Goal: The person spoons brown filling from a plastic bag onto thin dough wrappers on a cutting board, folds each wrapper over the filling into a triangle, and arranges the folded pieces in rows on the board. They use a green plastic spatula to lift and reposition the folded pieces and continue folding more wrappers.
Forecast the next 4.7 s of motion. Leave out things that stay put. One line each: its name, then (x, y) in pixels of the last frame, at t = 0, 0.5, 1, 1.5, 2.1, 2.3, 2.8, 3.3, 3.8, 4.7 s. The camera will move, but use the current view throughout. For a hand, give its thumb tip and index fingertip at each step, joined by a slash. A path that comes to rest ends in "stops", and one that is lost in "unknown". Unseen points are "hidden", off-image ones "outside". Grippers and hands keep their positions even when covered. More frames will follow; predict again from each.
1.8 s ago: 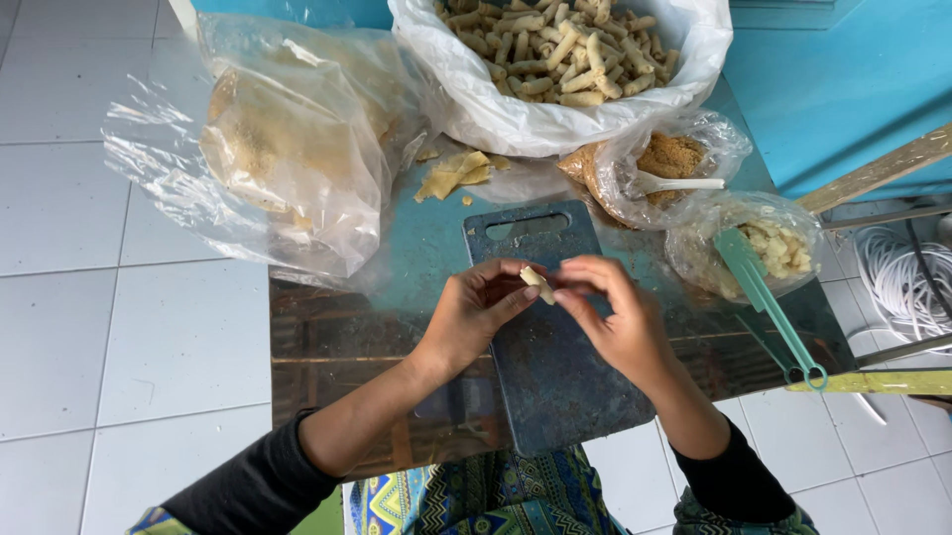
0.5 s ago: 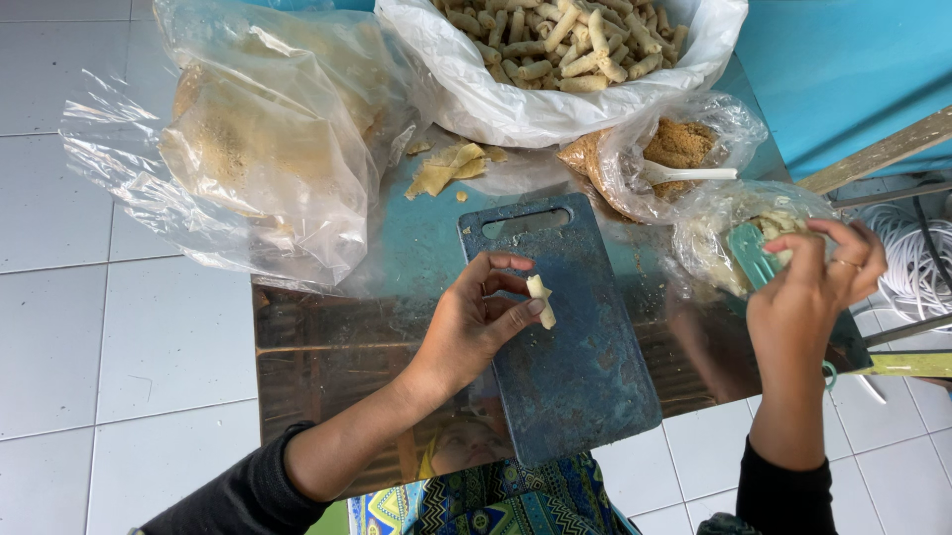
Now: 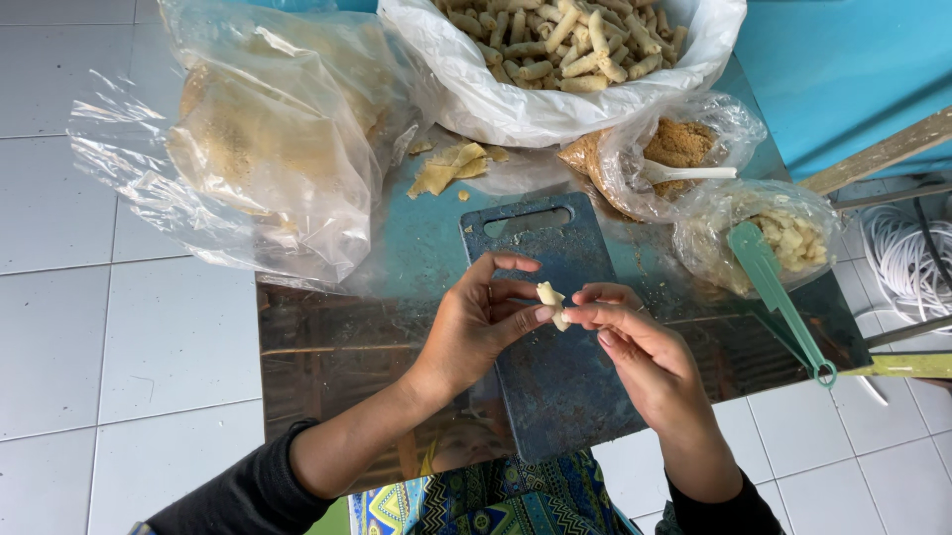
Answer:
left hand: (545, 313)/(536, 268) (544, 310)/(537, 266) (548, 315)/(537, 270) (546, 314)/(534, 269) (547, 316)/(530, 265) (547, 315)/(529, 267) (545, 314)/(524, 273) (548, 312)/(517, 274) (544, 310)/(525, 260) (521, 312)/(513, 270)
right hand: (605, 339)/(574, 319) (603, 325)/(569, 306) (600, 321)/(564, 302) (602, 322)/(569, 308) (619, 327)/(576, 310) (605, 325)/(589, 317) (603, 324)/(630, 274) (608, 322)/(644, 288) (568, 328)/(616, 293) (533, 147)/(520, 110)

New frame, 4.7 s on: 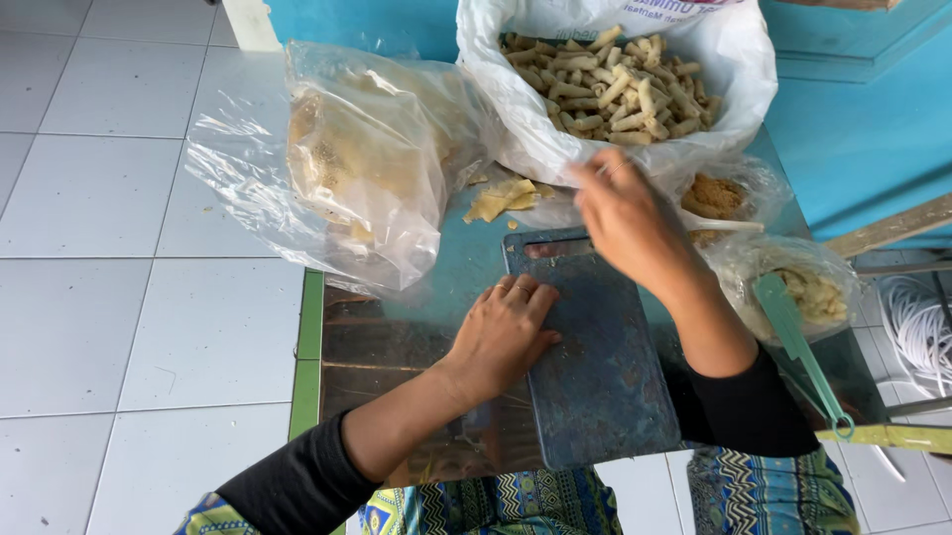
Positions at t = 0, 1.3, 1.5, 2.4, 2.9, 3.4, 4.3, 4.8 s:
dark blue cutting board: (589, 342) (577, 300) stops
large clear plastic bag of wrappers: (364, 163) (364, 163) (364, 163) (347, 126) (359, 113) (365, 174) (369, 168) (369, 168)
stack of thin dough wrappers: hidden hidden hidden (374, 221) (382, 224) (515, 265) (541, 231) (482, 199)
left hand: (556, 338)/(552, 298) (550, 384)/(550, 371) (409, 299)/(388, 271) (324, 160)/(327, 144) (327, 150)/(325, 130) (353, 289)/(356, 242) (478, 189)/(568, 217) (443, 201)/(483, 172)
right hand: (584, 189)/(576, 157) (541, 244)/(549, 229) (488, 262)/(509, 246) (411, 241)/(392, 208) (415, 247)/(387, 222) (551, 252)/(531, 234) (573, 225)/(578, 187) (525, 207)/(520, 178)

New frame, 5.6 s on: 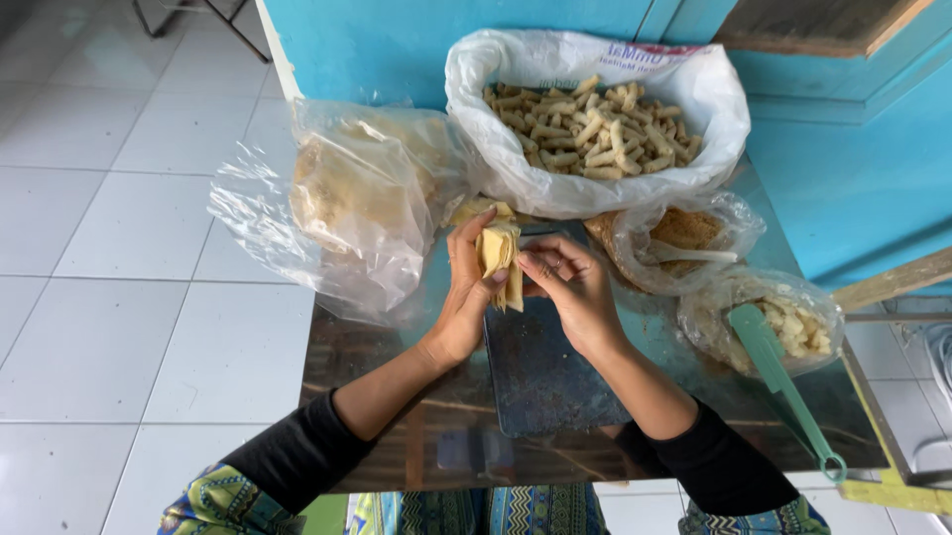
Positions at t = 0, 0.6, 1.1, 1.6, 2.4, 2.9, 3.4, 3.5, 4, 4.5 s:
stack of thin dough wrappers: (501, 263) (510, 268) (515, 274) (488, 270) (468, 258) (479, 263) (494, 276) stops
thin dough wrapper: hidden hidden hidden (528, 267) (530, 296) (530, 283) hidden hidden hidden hidden
left hand: (501, 275)/(488, 209) (509, 282)/(500, 217) (527, 299)/(517, 216) (471, 260)/(487, 208) (450, 243)/(471, 204) (463, 244)/(482, 215) (469, 257)/(481, 216) (472, 264)/(485, 218) (468, 265)/(475, 210) (482, 272)/(471, 208)
right hand: (529, 261)/(523, 251) (550, 241)/(540, 244) (542, 254)/(533, 247) (562, 243)/(542, 246) (533, 278)/(531, 244) (535, 264)/(545, 245) (509, 294)/(517, 276) (506, 296)/(511, 279) (518, 284)/(514, 272) (520, 285)/(519, 272)

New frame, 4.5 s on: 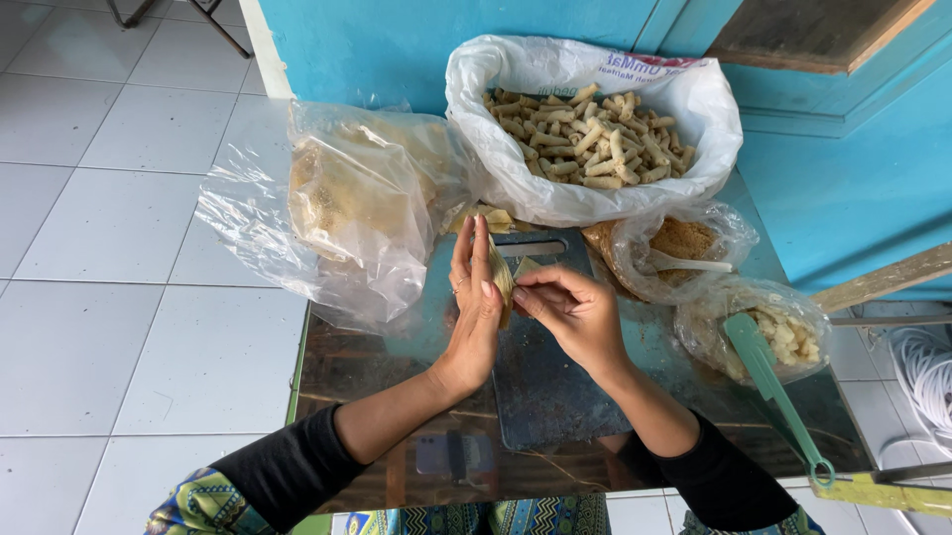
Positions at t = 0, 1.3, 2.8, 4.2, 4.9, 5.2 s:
stack of thin dough wrappers: (500, 279) (488, 282) (497, 293) (514, 294) (512, 286) (496, 282)
thin dough wrapper: hidden (575, 246) (539, 304) stops
thin dough wrapper: hidden hidden hidden (563, 273) (565, 280) (535, 271)
left hand: (491, 285)/(476, 218) (471, 261)/(470, 218) (479, 267)/(483, 240) (514, 297)/(511, 232) (536, 296)/(520, 233) (526, 287)/(510, 238)
right hand: (523, 296)/(522, 283) (597, 239)/(606, 211) (539, 281)/(544, 270) (574, 254)/(566, 254) (559, 287)/(567, 256) (542, 287)/(545, 274)

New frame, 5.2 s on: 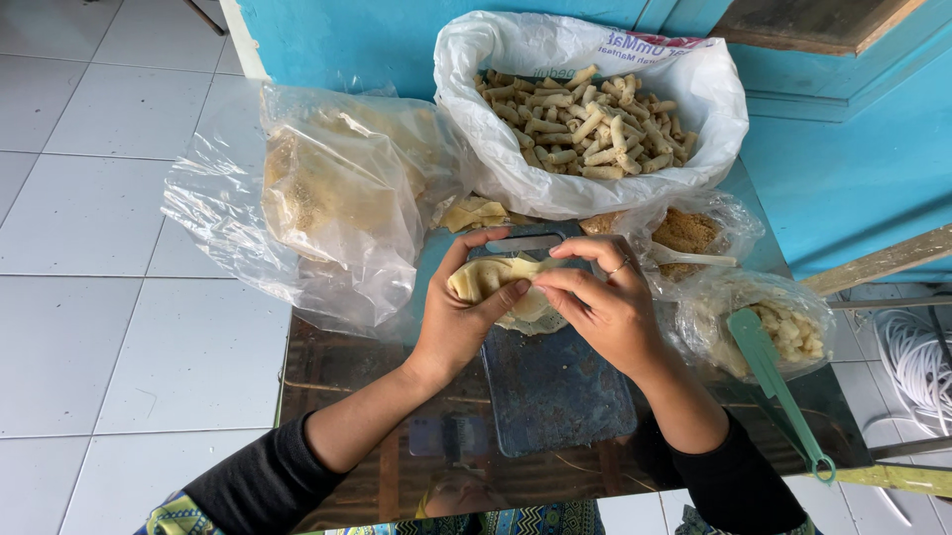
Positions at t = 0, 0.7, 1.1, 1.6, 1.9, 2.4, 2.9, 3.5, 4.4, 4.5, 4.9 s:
stack of thin dough wrappers: (491, 281) (496, 292) (496, 291) (554, 375) (508, 300) (483, 279) (493, 290) (491, 289) (500, 302) (498, 304) (500, 312)
thin dough wrapper: (533, 269) (533, 268) (531, 269) (588, 392) (536, 293) (530, 314) (536, 314) (549, 330) stops
thin dough wrapper: hidden hidden hidden hidden hidden hidden hidden hidden (564, 282) (561, 285) (544, 335)
left hand: (523, 285)/(505, 234) (529, 299)/(512, 244) (530, 299)/(513, 243) (565, 400)/(592, 348) (544, 312)/(532, 265) (510, 276)/(491, 241) (513, 286)/(500, 250) (456, 246)/(493, 230) (513, 294)/(520, 237) (517, 294)/(528, 247) (529, 327)/(514, 279)
right hand: (541, 285)/(543, 273) (548, 277)/(536, 276) (547, 281)/(544, 273) (582, 269)/(591, 239) (550, 285)/(534, 269) (534, 303)/(545, 300) (536, 306)/(552, 292) (535, 292)/(553, 282) (586, 253)/(577, 252) (580, 268)/(571, 268) (552, 321)/(558, 320)

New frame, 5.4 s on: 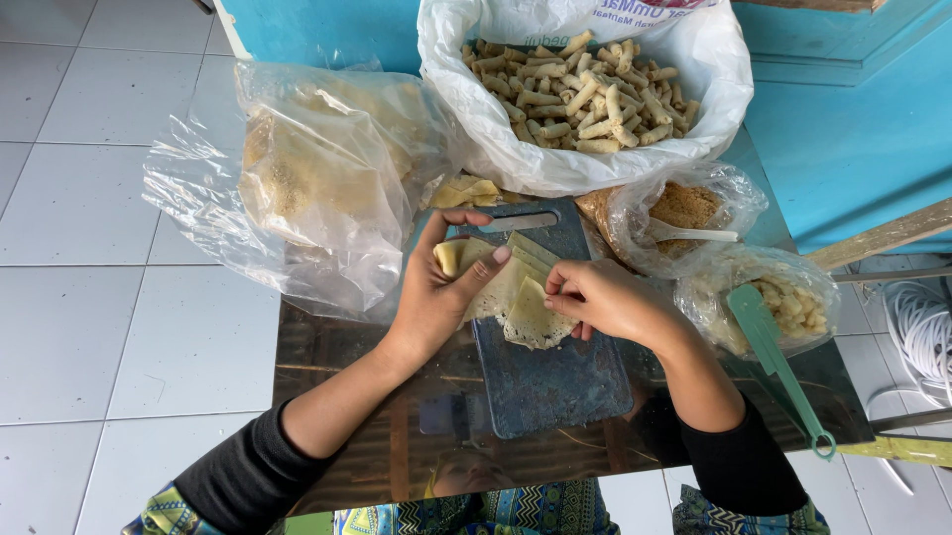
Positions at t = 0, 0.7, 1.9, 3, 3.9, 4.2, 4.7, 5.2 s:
stack of thin dough wrappers: (467, 267) (488, 282) (494, 271) (516, 279) (503, 283) (512, 284) (501, 300) (492, 265)
thin dough wrapper: hidden (513, 262) (539, 328) (543, 339) stops
thin dough wrapper: hidden hidden hidden hidden hidden (523, 268) (545, 279) (599, 279)
left hand: (504, 254)/(486, 222) (493, 241)/(498, 212) (519, 273)/(496, 227) (543, 315)/(510, 208) (499, 253)/(499, 209) (533, 305)/(517, 213) (506, 291)/(526, 232) (483, 263)/(491, 203)
right hand: (544, 304)/(555, 302) (515, 297)/(528, 267) (548, 315)/(557, 301) (532, 299)/(526, 285) (513, 315)/(509, 285) (534, 292)/(526, 283) (558, 269)/(545, 263) (605, 277)/(598, 273)

